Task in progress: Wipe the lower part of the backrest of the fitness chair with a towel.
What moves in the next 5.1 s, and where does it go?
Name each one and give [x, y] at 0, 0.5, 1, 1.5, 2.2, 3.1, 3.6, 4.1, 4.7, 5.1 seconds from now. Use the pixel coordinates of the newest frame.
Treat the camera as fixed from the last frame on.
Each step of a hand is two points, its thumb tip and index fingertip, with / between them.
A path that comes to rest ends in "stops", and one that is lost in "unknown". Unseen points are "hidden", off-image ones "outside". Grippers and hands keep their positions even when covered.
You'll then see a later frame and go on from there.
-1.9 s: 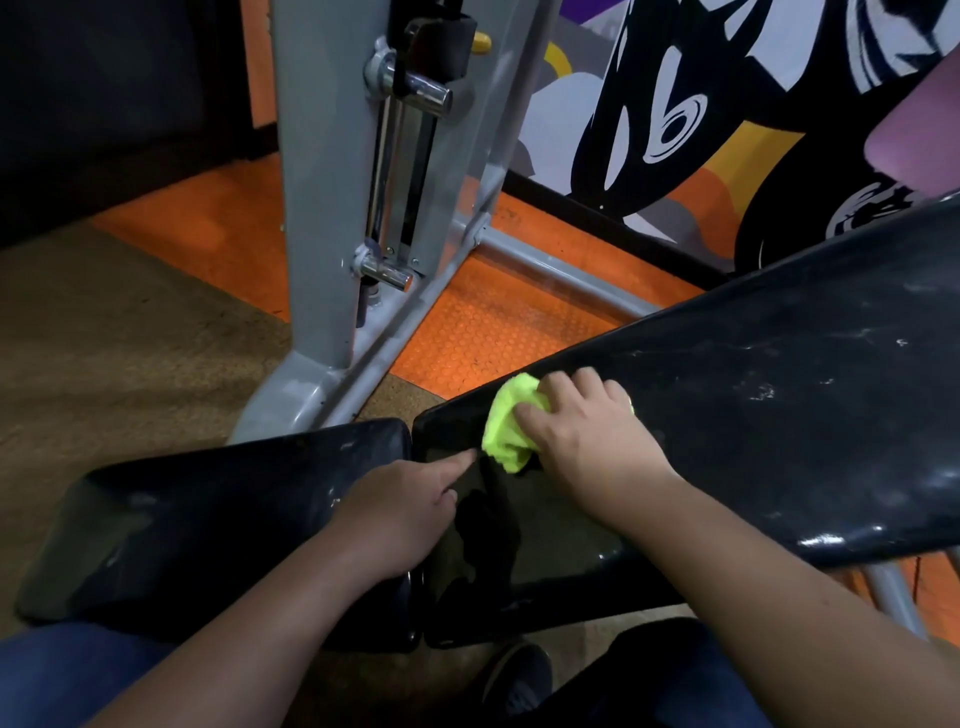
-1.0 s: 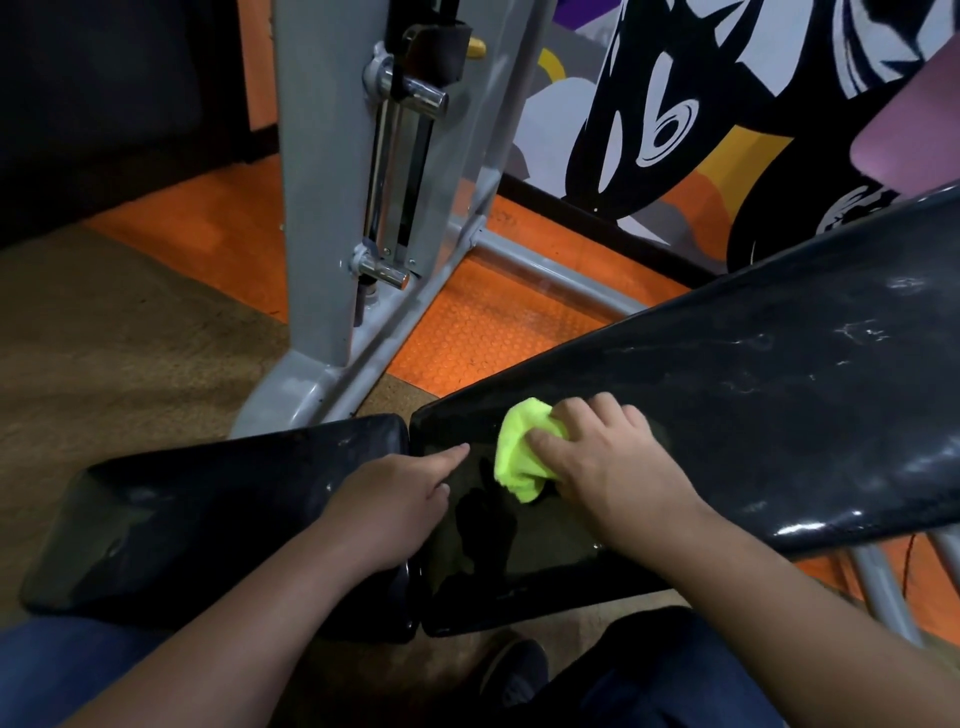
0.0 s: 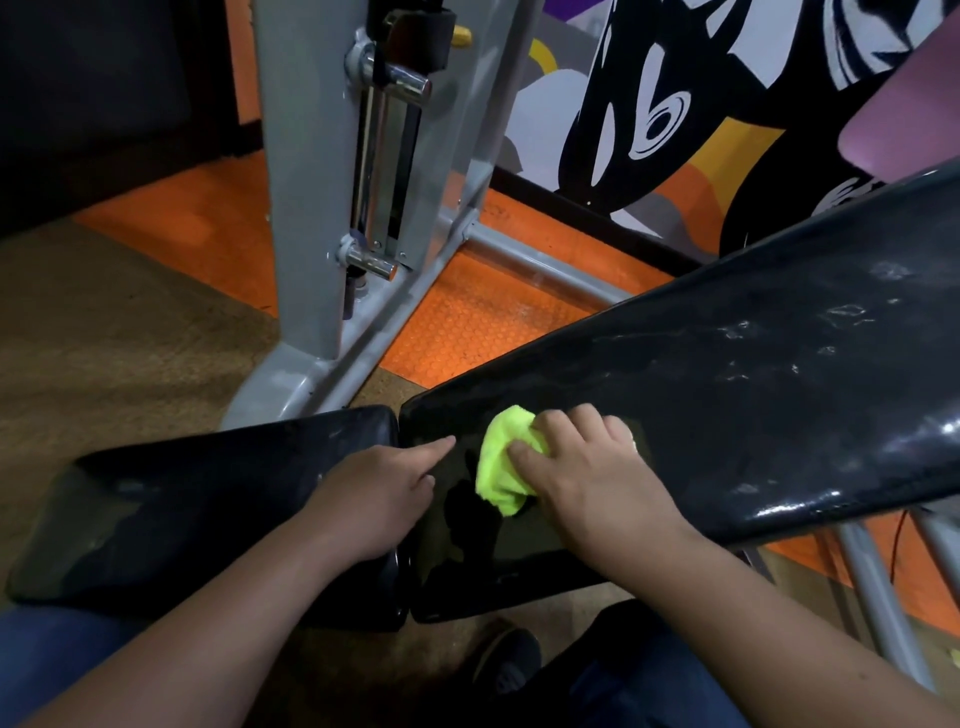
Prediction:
neon yellow-green towel: [509, 456] [525, 480] [535, 502] [529, 521] [552, 558] [518, 581] [499, 511] [495, 483] [488, 435] [473, 450]
left hand: [431, 465]/[456, 421] [431, 466]/[455, 422] [431, 470]/[453, 426] [429, 474]/[450, 429] [425, 475]/[448, 431] [422, 493]/[452, 460] [421, 491]/[451, 457] [417, 483]/[445, 444] [420, 481]/[443, 437] [418, 483]/[442, 436]
right hand: [554, 501]/[526, 453] [579, 518]/[542, 470] [586, 538]/[549, 487] [579, 557]/[542, 509] [598, 593]/[564, 541] [553, 608]/[529, 578] [549, 552]/[517, 505] [548, 535]/[514, 483] [528, 479]/[510, 438] [517, 483]/[497, 449]

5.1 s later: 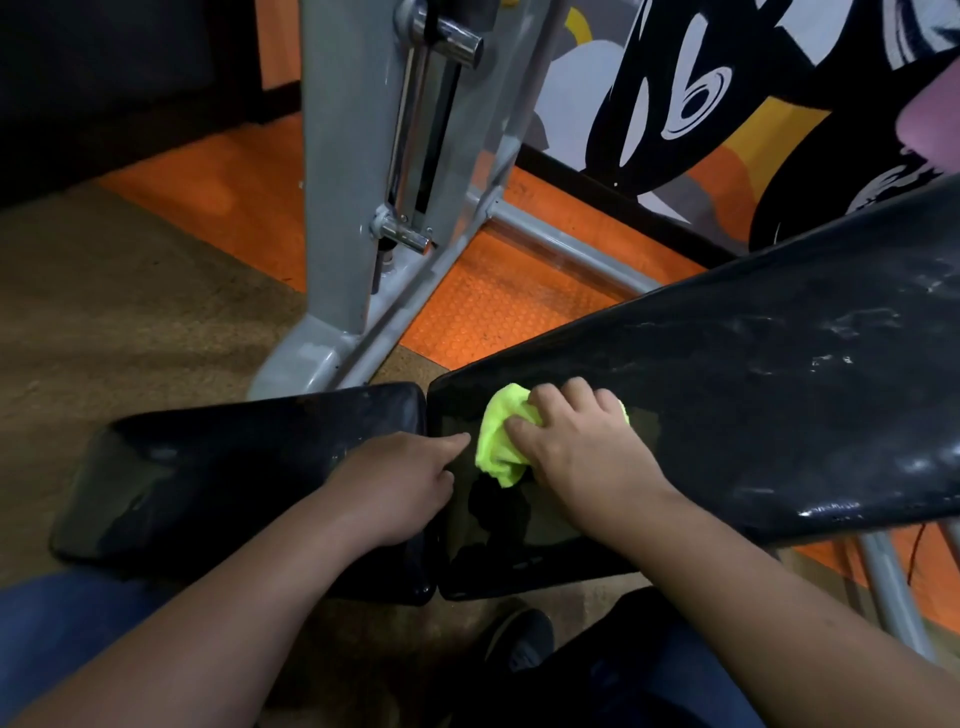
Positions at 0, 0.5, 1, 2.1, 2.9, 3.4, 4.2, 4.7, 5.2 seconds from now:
neon yellow-green towel: [507, 431] [505, 391] [508, 373] [505, 351] [479, 342] [469, 352] [475, 393] [471, 424] [474, 429]
left hand: [452, 461]/[476, 416] [448, 454]/[469, 407] [447, 453]/[467, 408] [451, 465]/[469, 417] [445, 456]/[466, 411] [442, 450]/[457, 407] [425, 448]/[447, 418] [420, 455]/[441, 442] [417, 458]/[442, 424]
right hand: [551, 467]/[532, 431] [540, 420]/[521, 392] [538, 385]/[526, 367] [536, 356]/[523, 342] [504, 339]/[493, 319] [491, 351]/[482, 336] [506, 410]/[492, 392] [506, 445]/[485, 419] [511, 462]/[492, 432]

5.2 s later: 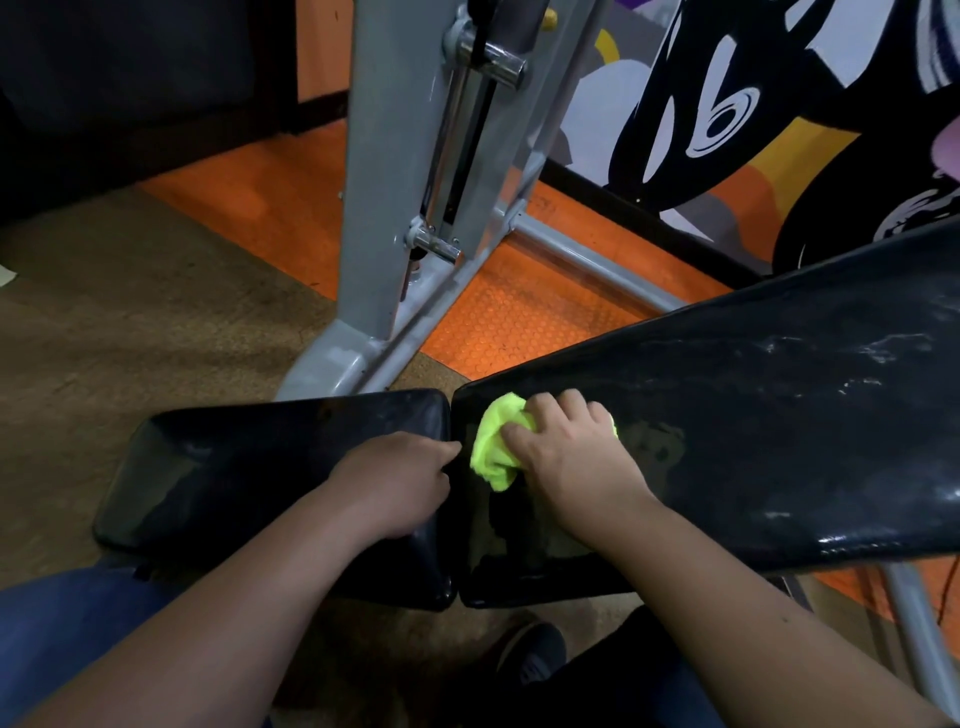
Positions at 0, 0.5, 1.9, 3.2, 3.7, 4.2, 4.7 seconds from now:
neon yellow-green towel: [501, 438] [513, 448] [521, 512] [514, 564] [491, 612] [469, 555] [472, 516]
left hand: [444, 464]/[468, 432] [442, 468]/[467, 440] [444, 474]/[471, 444] [445, 475]/[470, 458] [426, 501]/[429, 513] [423, 499]/[416, 515] [422, 496]/[426, 508]
right hand: [537, 472]/[519, 442] [557, 487]/[535, 451] [571, 555]/[536, 503] [552, 601]/[527, 561] [526, 644]/[502, 616] [517, 609]/[494, 571] [524, 566]/[497, 528]

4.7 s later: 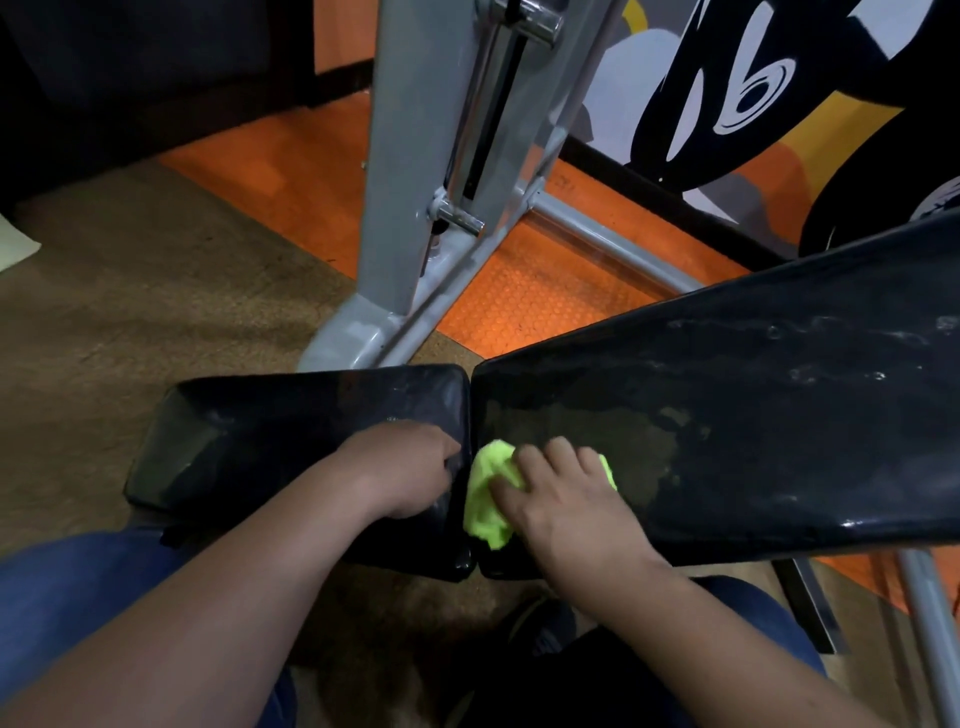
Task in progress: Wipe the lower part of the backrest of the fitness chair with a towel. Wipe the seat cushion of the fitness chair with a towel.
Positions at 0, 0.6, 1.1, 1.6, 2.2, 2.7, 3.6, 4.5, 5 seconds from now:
neon yellow-green towel: [494, 489] [495, 451] [485, 427] [483, 411] [483, 393] [490, 370] [482, 356] [419, 356] [419, 362]
left hand: [444, 468]/[447, 480] [440, 460]/[453, 456] [442, 465]/[442, 467] [444, 462]/[446, 462] [447, 462]/[439, 463] [444, 448]/[444, 451] [445, 437]/[449, 433] [407, 436]/[403, 426] [387, 431]/[379, 432]
right hand: [544, 539]/[518, 501] [539, 490]/[521, 460] [527, 472]/[506, 438] [515, 445]/[491, 408] [508, 418]/[493, 389] [512, 381]/[502, 360] [507, 349]/[496, 333] [438, 379]/[433, 354] [437, 400]/[433, 361]

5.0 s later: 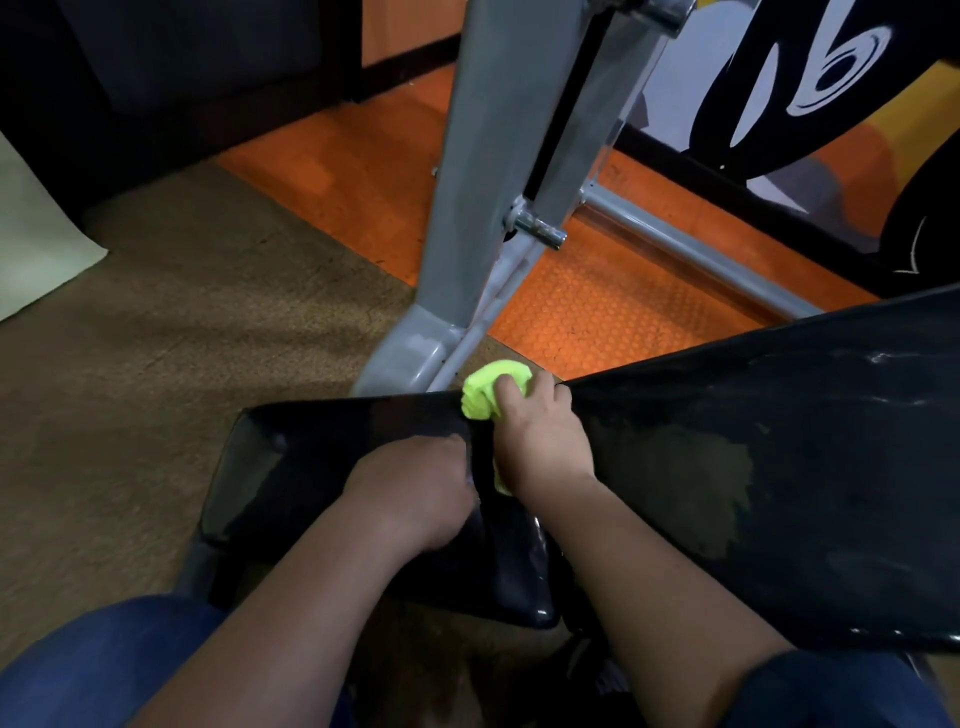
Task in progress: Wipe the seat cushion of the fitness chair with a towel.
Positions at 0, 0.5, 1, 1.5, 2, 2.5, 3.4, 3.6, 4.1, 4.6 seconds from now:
neon yellow-green towel: [492, 387] [492, 412] [480, 430] [479, 438] [488, 452] [473, 499] [466, 545] [457, 525] [471, 565] [443, 562]
left hand: [467, 470]/[458, 472] [452, 461]/[446, 470] [451, 473]/[444, 475] [440, 468]/[428, 479] [436, 472]/[427, 487] [423, 478]/[415, 491] [414, 494]/[414, 498] [408, 502]/[410, 510] [389, 511]/[396, 513] [374, 536]/[383, 538]
right hand: [512, 430]/[507, 386] [516, 462]/[503, 411] [509, 477]/[501, 437] [499, 488]/[498, 445] [508, 507]/[505, 458] [507, 571]/[489, 494] [505, 619]/[478, 535] [491, 592]/[472, 520] [494, 634]/[476, 555] [485, 637]/[455, 557]

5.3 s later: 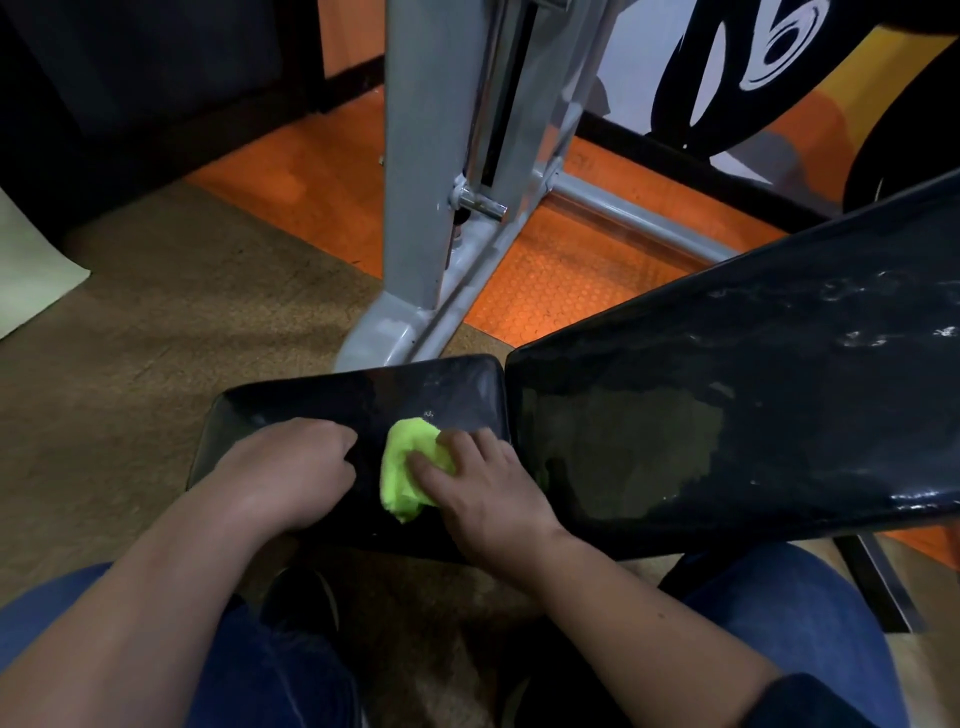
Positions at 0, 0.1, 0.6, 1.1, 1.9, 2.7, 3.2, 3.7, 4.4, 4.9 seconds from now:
neon yellow-green towel: [411, 465] [406, 442] [397, 446] [386, 409] [392, 397] [379, 387] [384, 371] [369, 373] [367, 379] [356, 415]
left hand: [342, 461]/[346, 471] [338, 458]/[342, 469] [331, 451]/[338, 464] [330, 449]/[340, 455] [326, 453]/[332, 458] [334, 442]/[343, 445] [334, 435]/[347, 433] [331, 435]/[342, 431] [313, 433]/[311, 446] [315, 432]/[314, 449]
right hand: [444, 503]/[417, 450] [437, 479]/[417, 432] [425, 473]/[402, 432] [416, 433]/[398, 401] [424, 422]/[403, 388] [410, 409]/[392, 382] [414, 389]/[400, 366] [398, 389]/[381, 365] [396, 392]/[379, 367] [381, 437]/[366, 405]

